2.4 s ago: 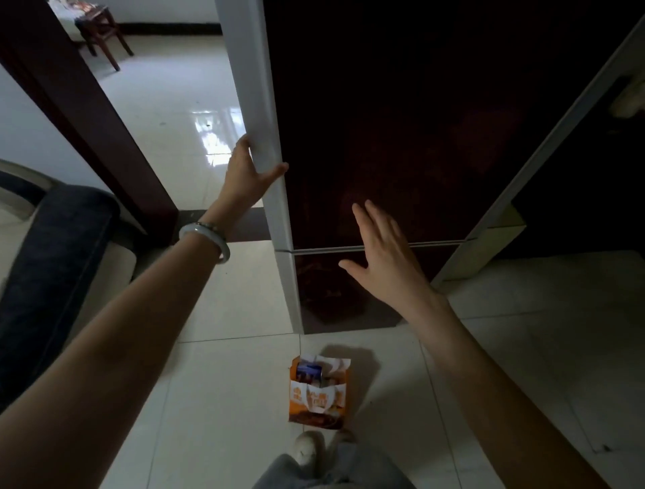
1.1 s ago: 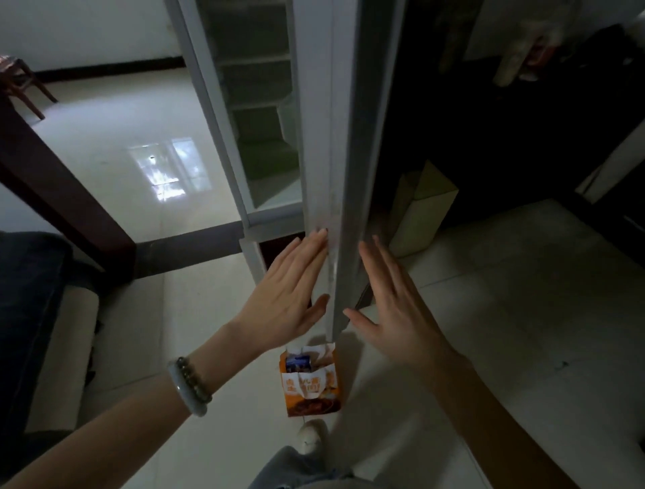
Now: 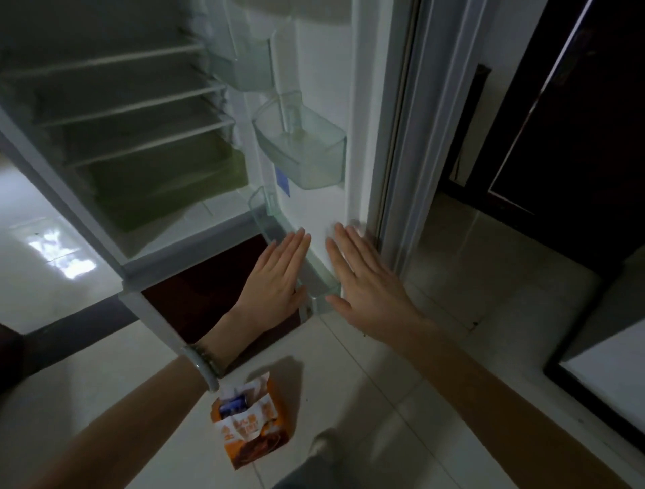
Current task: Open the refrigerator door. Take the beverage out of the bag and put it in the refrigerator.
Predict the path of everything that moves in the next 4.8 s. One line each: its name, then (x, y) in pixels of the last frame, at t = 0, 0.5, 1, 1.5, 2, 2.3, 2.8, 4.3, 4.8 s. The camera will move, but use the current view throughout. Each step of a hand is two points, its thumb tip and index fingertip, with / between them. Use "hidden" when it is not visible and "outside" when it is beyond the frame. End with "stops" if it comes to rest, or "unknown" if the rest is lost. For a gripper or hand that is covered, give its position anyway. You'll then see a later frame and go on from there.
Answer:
upper refrigerator door: (317, 111) (351, 99) (363, 84) (371, 80) (372, 83) (373, 84) stops
left hand: (303, 288)/(303, 239) (346, 233)/(347, 197) (357, 242)/(355, 217) (363, 237)/(357, 218) (373, 235)/(363, 207) (376, 234)/(366, 205) (353, 243)/(344, 213) (236, 417)/(221, 410) (232, 420)/(220, 414)
right hand: (327, 292)/(331, 237) (377, 249)/(388, 202) (413, 215)/(420, 169) (420, 189)/(428, 152) (420, 190)/(425, 155) (418, 192)/(422, 157) (386, 218)/(377, 188) (237, 399)/(224, 395) (232, 416)/(219, 400)

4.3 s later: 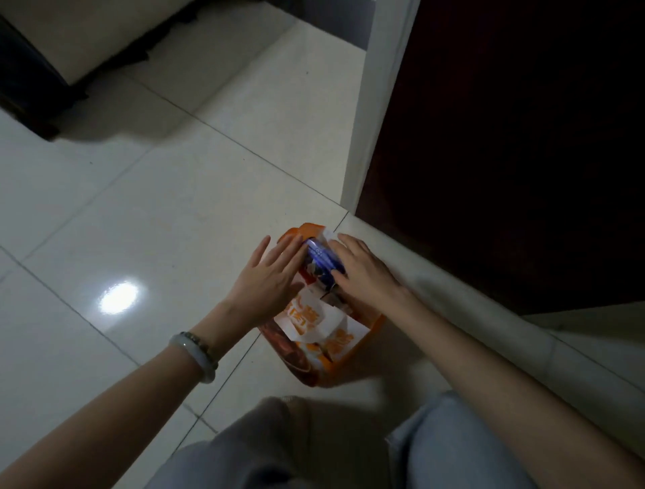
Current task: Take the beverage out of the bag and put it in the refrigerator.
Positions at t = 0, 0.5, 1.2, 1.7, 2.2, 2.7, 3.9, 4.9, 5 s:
blue Pepsi can: (322, 258) (314, 253) (388, 248) (379, 261) (432, 243) hidden hidden hidden hidden
left hand: (303, 283)/(304, 245) (296, 278)/(297, 247) (320, 293)/(335, 273) (324, 291)/(344, 283) (327, 269)/(315, 219) unknown
right hand: (336, 267)/(333, 235) (310, 267)/(324, 230) (378, 268)/(403, 224) (373, 281)/(391, 233) (419, 272)/(453, 220) unknown

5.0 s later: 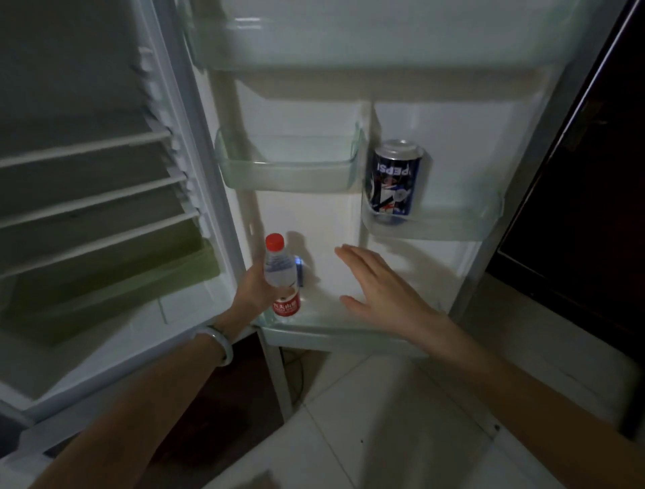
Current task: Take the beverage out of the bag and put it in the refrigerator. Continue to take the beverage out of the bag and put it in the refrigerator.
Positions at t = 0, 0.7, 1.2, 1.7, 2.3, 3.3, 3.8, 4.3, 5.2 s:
red-capped water bottle: (281, 276) (288, 290) stops
left hand: (296, 288)/(285, 266) (302, 297)/(283, 285) (250, 373)/(223, 330) outside outside outside outside outside outside
right hand: (343, 293)/(339, 243) (348, 332)/(340, 286) (294, 376)/(276, 323) outside/(147, 475) outside outside outside outside outside

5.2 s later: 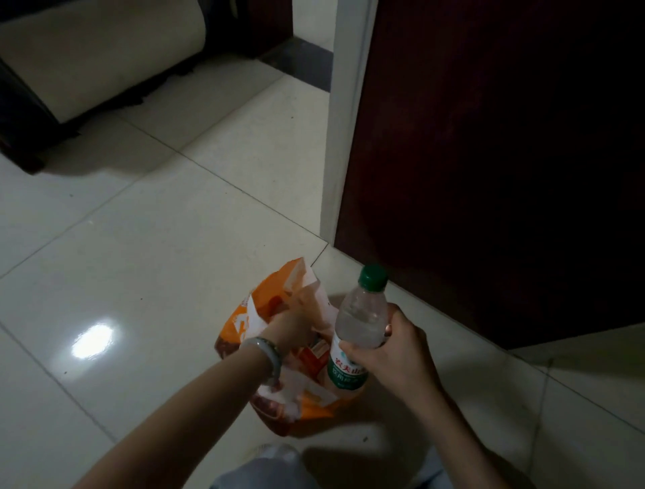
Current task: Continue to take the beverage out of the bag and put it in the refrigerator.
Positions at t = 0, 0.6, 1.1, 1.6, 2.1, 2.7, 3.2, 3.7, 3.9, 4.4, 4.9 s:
green-capped water bottle: (359, 328) (368, 323) (375, 325) (361, 332) (367, 323) hidden hidden hidden hidden hidden hidden
red-capped water bottle: (310, 353) (310, 353) (310, 356) (298, 360) (302, 340) hidden hidden hidden hidden hidden hidden
left hand: (311, 328)/(308, 320) (301, 339)/(326, 323) (298, 362)/(325, 324) (278, 375)/(299, 325) (313, 345)/(306, 287) unknown
right hand: (342, 346)/(363, 309) (349, 338)/(375, 305) (357, 338)/(384, 307) (341, 348)/(367, 313) (346, 339)/(375, 308) unknown

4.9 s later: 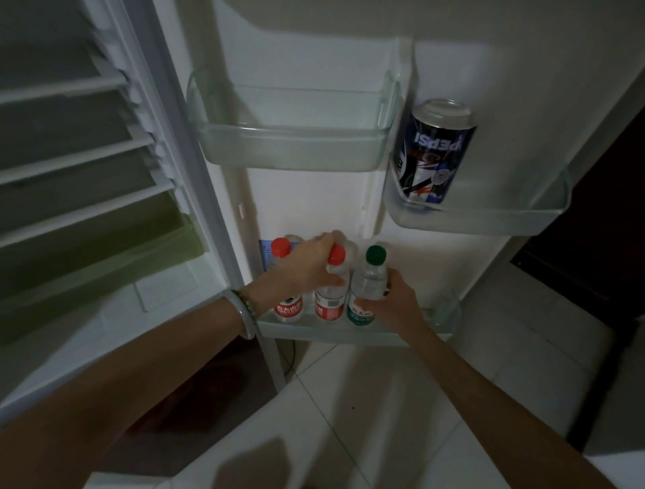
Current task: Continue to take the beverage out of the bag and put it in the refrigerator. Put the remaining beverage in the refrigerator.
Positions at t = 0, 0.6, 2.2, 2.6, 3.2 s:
left hand: (344, 282)/(345, 246) (303, 309)/(291, 276) outside outside outside
right hand: (352, 297)/(372, 274) (358, 335)/(370, 297) outside outside outside

